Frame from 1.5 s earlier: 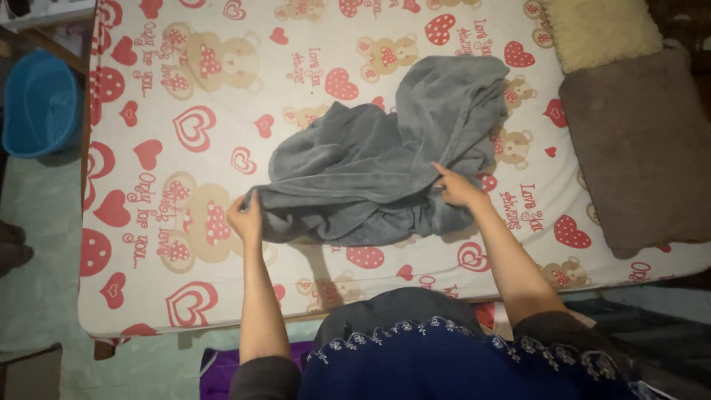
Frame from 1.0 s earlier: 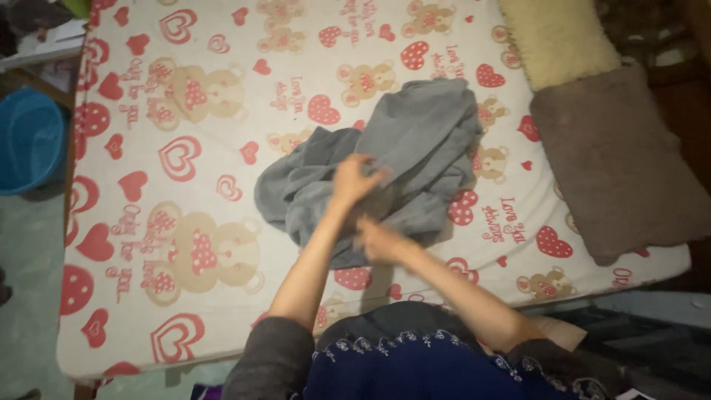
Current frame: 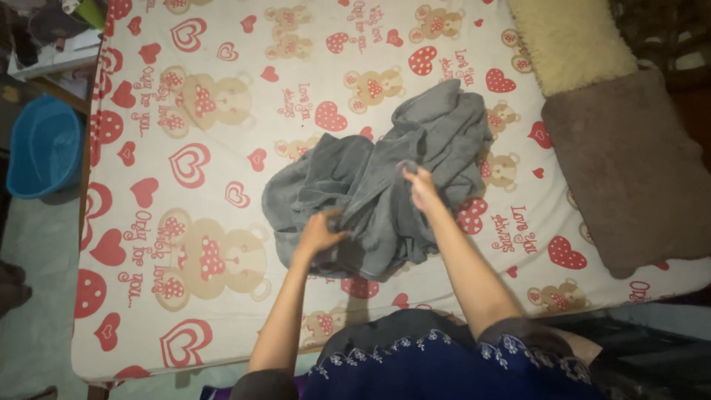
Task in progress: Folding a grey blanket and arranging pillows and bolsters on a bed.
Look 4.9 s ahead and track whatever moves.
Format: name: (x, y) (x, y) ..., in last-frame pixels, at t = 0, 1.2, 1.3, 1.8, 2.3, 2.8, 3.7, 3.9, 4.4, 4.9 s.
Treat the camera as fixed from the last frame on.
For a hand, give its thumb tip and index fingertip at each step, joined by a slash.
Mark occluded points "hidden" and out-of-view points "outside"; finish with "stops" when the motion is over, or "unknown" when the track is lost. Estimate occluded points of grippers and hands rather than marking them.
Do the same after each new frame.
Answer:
grey fleece blanket: (380, 189) (394, 166) (393, 169) (379, 175) (396, 200) (395, 206) (390, 210) (393, 208) stops
left hand: (349, 231)/(341, 214) (400, 148)/(399, 140) (400, 156)/(398, 148) (372, 185)/(376, 169) (371, 171)/(371, 200) (386, 145)/(394, 174) (391, 153)/(420, 148) (379, 154)/(403, 130) (399, 191)/(394, 188) (409, 210)/(404, 197)
right hand: (402, 169)/(399, 164) (470, 171)/(461, 160) (449, 163)/(442, 148) (392, 177)/(381, 167) (471, 260)/(454, 263) (430, 207)/(413, 200) (415, 208)/(401, 200) (419, 205)/(402, 188) (427, 198)/(423, 185) (427, 196)/(422, 183)

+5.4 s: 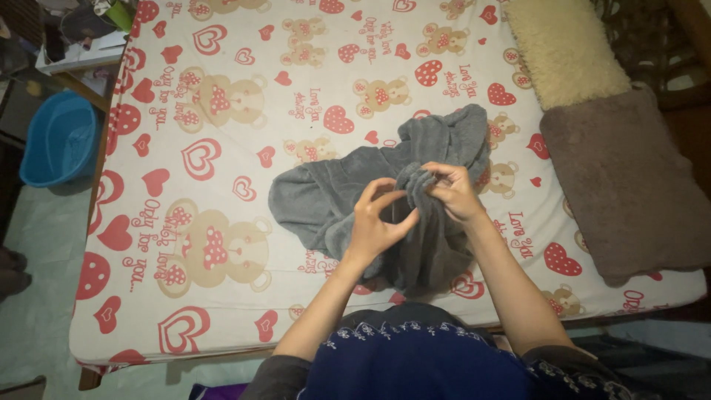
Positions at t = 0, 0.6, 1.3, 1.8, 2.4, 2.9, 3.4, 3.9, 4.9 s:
grey fleece blanket: (391, 200) (390, 200) (391, 179) (445, 86) (437, 160) (421, 186) (418, 196) (420, 194) (434, 160)
left hand: (414, 211)/(403, 193) (388, 187)/(388, 185) (341, 166)/(324, 140) (305, 99)/(280, 69) (287, 141)/(280, 134) (290, 196)/(301, 197) (280, 217)/(279, 214) (274, 210)/(271, 215) (412, 198)/(406, 169)
right hand: (424, 186)/(421, 171) (426, 176)/(423, 155) (457, 86)/(459, 69) (673, 18)/outside (637, 89)/(662, 74) (620, 124)/(642, 120) (616, 156)/(621, 153) (614, 157)/(614, 156) (599, 93)/(605, 76)

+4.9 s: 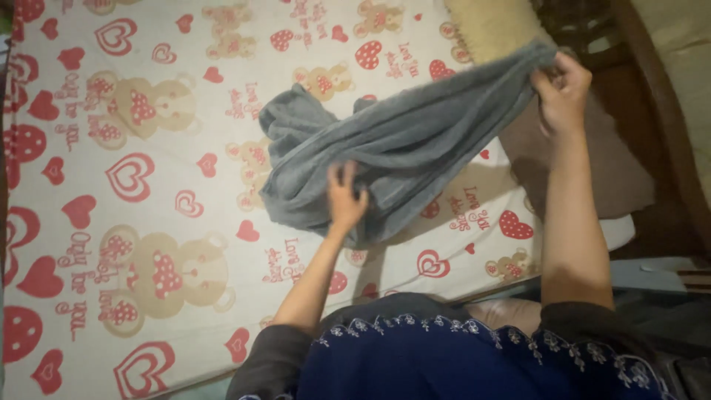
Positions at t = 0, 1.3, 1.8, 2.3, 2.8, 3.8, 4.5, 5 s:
grey fleece blanket: (383, 150) (375, 160) (382, 166) (383, 182) (375, 182) (381, 174) (372, 172) (374, 49)
left hand: (368, 190)/(357, 162) (417, 180)/(418, 169) (388, 203)/(384, 191) (411, 261)/(419, 244) (461, 183)/(459, 166) (298, 239)/(292, 227) (281, 232)/(288, 224) (113, 82)/(86, 67)
right hand: (529, 68)/(534, 51) (510, 111)/(503, 99) (577, 123)/(580, 106) (568, 144)/(565, 129) (531, 155)/(526, 142) (540, 90)/(543, 83) (495, 114)/(495, 107) unknown

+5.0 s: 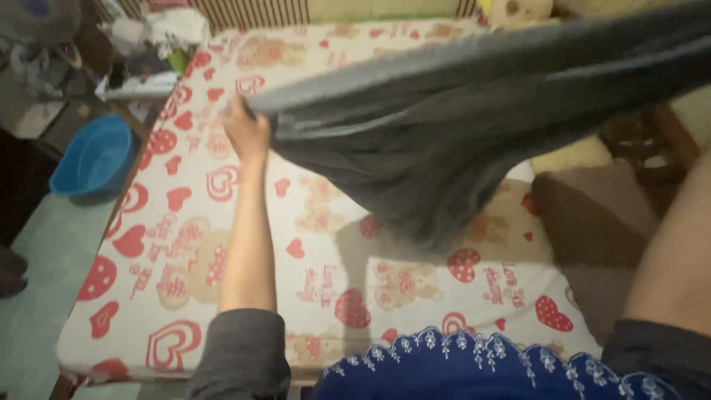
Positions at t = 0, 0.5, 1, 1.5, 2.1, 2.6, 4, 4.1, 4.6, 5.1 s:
grey fleece blanket: (444, 128) (461, 190) (412, 245) (400, 261) (393, 258) (399, 259) (405, 154) (396, 203) (355, 20) (347, 77)
left hand: (253, 114)/(242, 101) (271, 153)/(256, 142) (279, 283)/(266, 276) (271, 336)/(262, 333) (291, 342)/(286, 328) (296, 326)/(288, 312) (226, 126)/(214, 110) (258, 160)/(249, 145) outside (181, 124)/(164, 119)

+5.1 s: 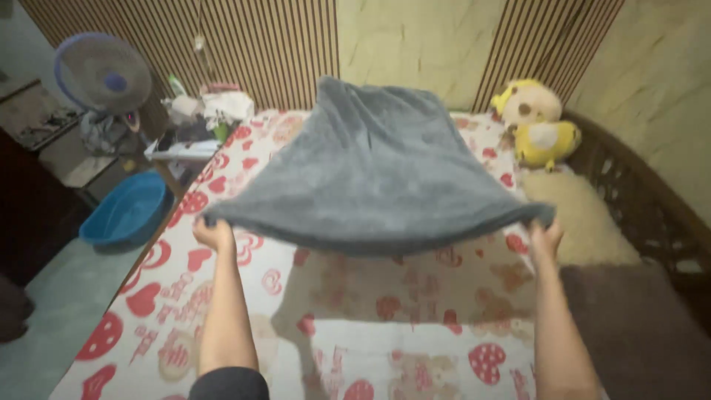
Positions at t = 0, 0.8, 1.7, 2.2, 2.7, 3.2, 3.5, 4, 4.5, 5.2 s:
grey fleece blanket: (375, 178) (369, 256) (352, 271) (344, 262) (352, 241) (351, 242) (352, 235) (339, 259) (346, 244) (343, 252)
left hand: (212, 209)/(198, 204) (425, 312)/(423, 286) (303, 399)/(303, 376) (305, 284)/(303, 276) (341, 276)/(339, 267) (305, 260)/(301, 256) (259, 249)/(255, 241) (200, 303)/(190, 289) (323, 269)/(327, 256) (337, 286)/(338, 275)
right hand: (537, 212)/(542, 202) (436, 310)/(430, 292) (383, 309)/(377, 298) (364, 368)/(354, 353) (410, 267)/(414, 252) (418, 218)/(420, 210) (438, 210)/(438, 201) (477, 244)/(480, 235) (413, 205)/(407, 197) (433, 259)/(434, 254)

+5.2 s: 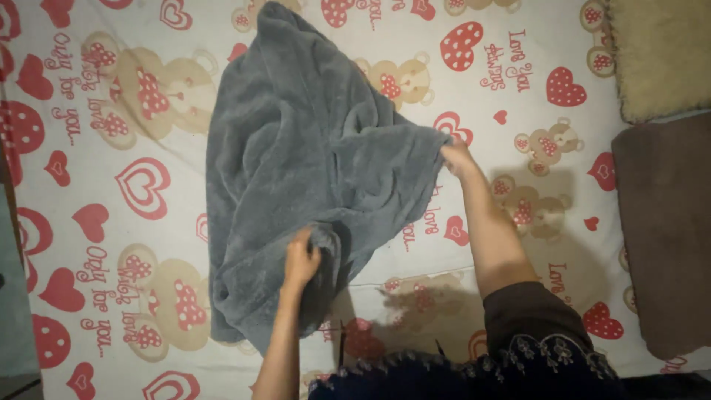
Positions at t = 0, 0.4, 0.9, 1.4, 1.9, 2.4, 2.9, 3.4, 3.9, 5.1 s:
grey fleece blanket: (306, 178) (376, 160) (413, 284) (433, 300) (373, 385) (443, 319) (410, 268) (406, 259) (378, 251) (389, 251)
left hand: (311, 245)/(308, 227) (143, 201)/(126, 189) (62, 262)/(46, 247) (190, 316)/(181, 313) outside (79, 398)/(55, 398) (243, 389)/(240, 375) (260, 365)/(252, 366) (195, 212)/(183, 203) (193, 378)/(190, 379)
right hand: (441, 146)/(441, 134) outside outside (671, 275)/(706, 281) unknown

